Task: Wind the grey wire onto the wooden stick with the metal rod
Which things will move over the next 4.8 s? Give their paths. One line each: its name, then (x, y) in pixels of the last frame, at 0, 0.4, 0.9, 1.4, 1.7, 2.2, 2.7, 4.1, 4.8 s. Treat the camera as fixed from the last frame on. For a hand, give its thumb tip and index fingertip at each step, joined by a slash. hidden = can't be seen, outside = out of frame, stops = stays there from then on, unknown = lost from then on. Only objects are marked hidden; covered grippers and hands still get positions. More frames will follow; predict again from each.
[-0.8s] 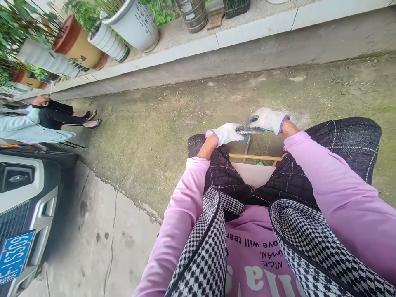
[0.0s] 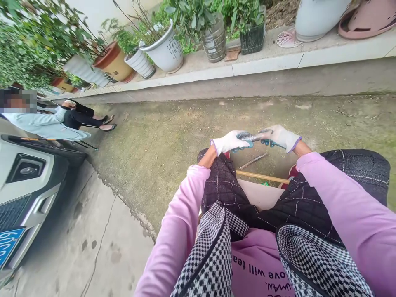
wooden stick wound with grey wire: (254, 137) (248, 112) (258, 110) (256, 139) (258, 113) (263, 94) (264, 136) hidden (243, 99)
left hand: (250, 146)/(251, 145) (253, 118)/(248, 119) (267, 112)/(258, 115) (261, 144)/(261, 143) (259, 119)/(256, 119) (273, 102)/(262, 105) (271, 139)/(265, 138) unknown
right hand: (254, 140)/(258, 141) (255, 119)/(255, 121) (255, 118)/(262, 120) (270, 132)/(273, 132) (265, 122)/(265, 125) (263, 117)/(266, 120) (273, 122)/(272, 126) (256, 115)/(258, 116) (258, 106)/(257, 106)

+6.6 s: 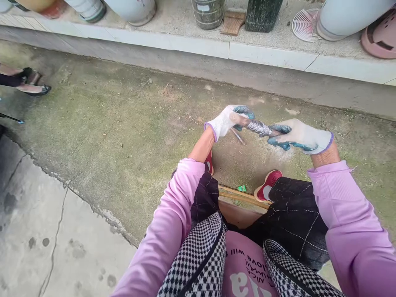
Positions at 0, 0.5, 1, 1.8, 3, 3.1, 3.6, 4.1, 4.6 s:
wooden stick wound with grey wire: (259, 128) (266, 115) (259, 132) (259, 139) (264, 109) (266, 109) (259, 139) (271, 109) (259, 139)
thin metal rod: (237, 134) (237, 136) (236, 138) (241, 139) (242, 138) (242, 139) (233, 142) (238, 145) (236, 146)
left hand: (251, 122)/(250, 117) (247, 126)/(248, 128) (248, 123)/(248, 122) (241, 128)/(245, 130) (249, 127)/(252, 128) (247, 127)/(249, 130) (248, 127)/(254, 127) (248, 130)/(253, 131) (243, 127)/(249, 127)
right hand: (263, 145)/(263, 140) (273, 129)/(274, 129) (265, 148)/(266, 142) (272, 148)/(271, 148) (259, 120)/(263, 119) (266, 121)/(268, 119) (265, 150)/(263, 145) (276, 123)/(274, 118) (268, 148)/(264, 143)

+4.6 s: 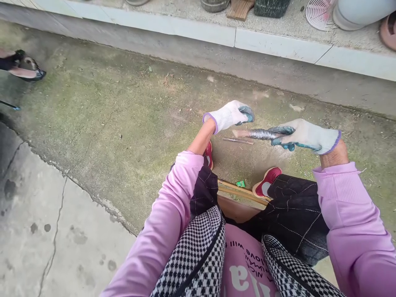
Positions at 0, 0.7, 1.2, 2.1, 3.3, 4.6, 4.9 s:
wooden stick wound with grey wire: (261, 134) (267, 106) (268, 108) (272, 104) (280, 95) (269, 108) (266, 103)
left hand: (245, 121)/(252, 122) (268, 111)/(260, 115) (253, 125)/(256, 126) (258, 128)/(259, 129) (257, 123)/(260, 124) (259, 118)/(255, 120) (271, 109)/(257, 113)
right hand: (270, 144)/(266, 139) (265, 123)/(268, 117) (272, 121)/(268, 110) (275, 118)/(273, 115) (275, 112)/(279, 105) (270, 123)/(268, 114) (264, 120)/(266, 111)

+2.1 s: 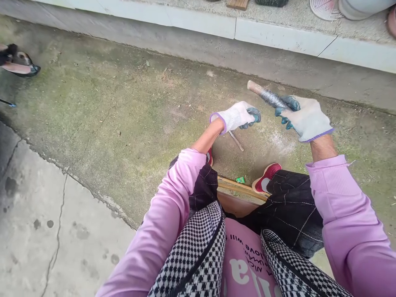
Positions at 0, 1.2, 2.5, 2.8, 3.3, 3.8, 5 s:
wooden stick wound with grey wire: (272, 99) (281, 90) (269, 103) (267, 98) (268, 102) (268, 97) (260, 131)
left hand: (258, 124)/(259, 124) (257, 119)/(260, 120) (259, 113)/(255, 116) (271, 103)/(258, 108) (275, 109)/(260, 115) (272, 108)/(266, 107) (247, 115)/(251, 116)
right hand: (275, 113)/(273, 111) (275, 107)/(280, 100) (270, 118)/(269, 109) (265, 116)/(266, 106) (258, 120)/(260, 99) (262, 116)/(262, 96) (266, 143)/(254, 132)

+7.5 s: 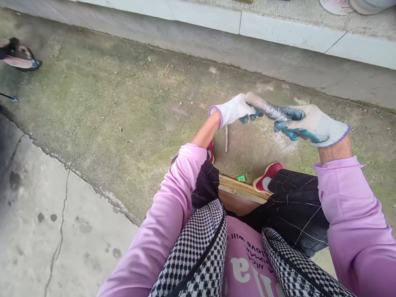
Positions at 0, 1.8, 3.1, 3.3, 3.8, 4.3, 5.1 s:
wooden stick wound with grey wire: (273, 113) (275, 111) (264, 133) (271, 128) (316, 87) (272, 123) (295, 91)
thin metal rod: (226, 136) (231, 138) (229, 133) (230, 133) (241, 133) (241, 130) (244, 133)
left hand: (258, 116)/(261, 118) (256, 120)/(260, 122) (246, 122)/(249, 127) (259, 118)/(261, 120) (271, 126)/(273, 128) (256, 115)/(255, 120) (263, 127)/(268, 128)
right hand: (274, 131)/(273, 122) (278, 121)/(278, 117) (272, 144)/(269, 140) (277, 145)/(273, 137) (294, 110)/(306, 99) (281, 134)/(281, 131) (284, 112)/(292, 100)

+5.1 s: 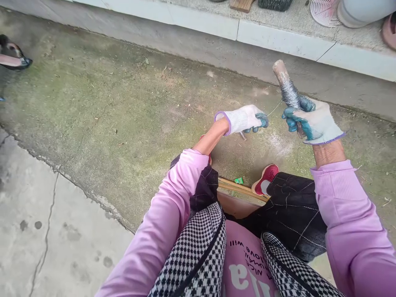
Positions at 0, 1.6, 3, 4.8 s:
wooden stick wound with grey wire: (290, 96) (259, 125) (263, 121) (259, 133)
thin metal rod: (242, 135) (238, 131) (240, 132) (230, 134)
left hand: (260, 129)/(265, 131) (247, 120)/(246, 127) (253, 119)/(249, 122) (246, 124)/(247, 128)
right hand: (280, 115)/(288, 104) (268, 133)/(266, 132) (267, 130)/(265, 129) (266, 143)/(264, 141)

